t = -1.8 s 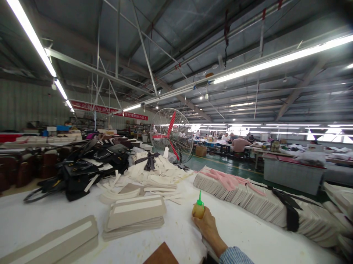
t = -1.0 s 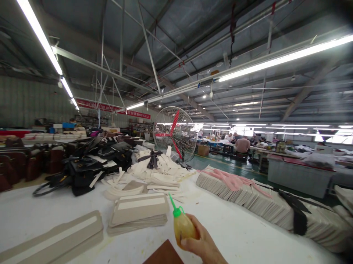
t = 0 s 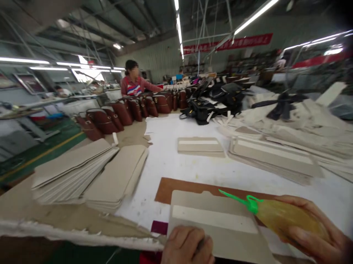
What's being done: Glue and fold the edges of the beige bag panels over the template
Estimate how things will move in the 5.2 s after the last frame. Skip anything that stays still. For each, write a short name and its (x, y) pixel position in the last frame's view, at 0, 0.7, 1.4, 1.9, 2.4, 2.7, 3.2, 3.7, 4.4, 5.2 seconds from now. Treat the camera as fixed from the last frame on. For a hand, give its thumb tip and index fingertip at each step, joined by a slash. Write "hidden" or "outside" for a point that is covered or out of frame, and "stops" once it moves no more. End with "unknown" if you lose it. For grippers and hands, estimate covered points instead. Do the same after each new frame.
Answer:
glue bottle with green nozzle: (284, 218) (218, 193) (204, 188) (196, 184) (191, 181) (194, 182) (194, 181) (200, 179) (207, 180) (205, 179)
beige bag panel with white stripe: (218, 225) (214, 222) (211, 221) stops
left hand: (204, 246)/(208, 242) (212, 242)/(208, 245) (208, 239)/(207, 246) (206, 240)/(207, 244) (211, 241)/(208, 243) (209, 239)/(208, 242) (209, 239)/(209, 241) (209, 240)/(210, 242) (207, 243)/(210, 241) (207, 242)/(211, 241)
right hand: (286, 218)/(277, 201) (213, 197)/(214, 186) (198, 191)/(200, 187) (188, 186)/(194, 186) (188, 182)/(189, 180) (191, 181)/(192, 180) (193, 181)/(193, 181) (198, 182)/(201, 180) (204, 181)/(208, 180) (203, 180)/(206, 179)

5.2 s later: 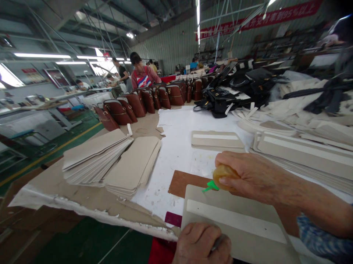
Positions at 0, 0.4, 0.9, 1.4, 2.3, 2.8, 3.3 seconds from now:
glue bottle with green nozzle: (224, 177) (234, 179) (251, 180) (272, 185) (299, 194) (316, 199) hidden
right hand: (222, 178)/(226, 177) (229, 178)/(236, 178) (242, 182)/(256, 183) (259, 185)/(273, 188) unknown

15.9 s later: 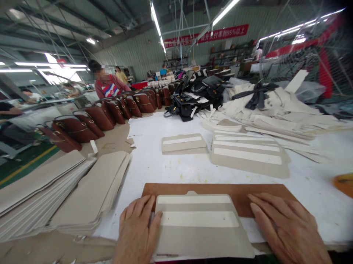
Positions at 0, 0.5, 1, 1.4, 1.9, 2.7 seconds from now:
beige bag panel with white stripe: (197, 223) (189, 215) (260, 165) (244, 164) stops
beige bag panel with white stripe: (183, 142) (183, 142) (183, 142) (183, 142) (178, 143) (174, 143)
narrow white reinforcement strip: (194, 199) (187, 200) (261, 147) (244, 150) stops
right hand: (248, 210)/(241, 201) (228, 215)/(226, 190) unknown

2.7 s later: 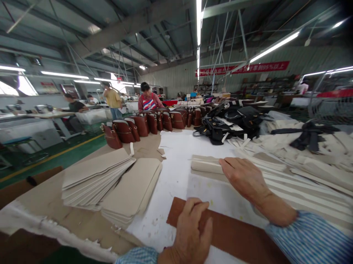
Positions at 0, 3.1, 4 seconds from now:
glue bottle with green nozzle: hidden (327, 261) (232, 210)
beige bag panel with white stripe: (214, 165) (229, 255) (226, 254)
left hand: (205, 225)/(209, 208) outside outside
right hand: (227, 169)/(220, 165) (324, 258)/(312, 233) (223, 212)/(228, 200)

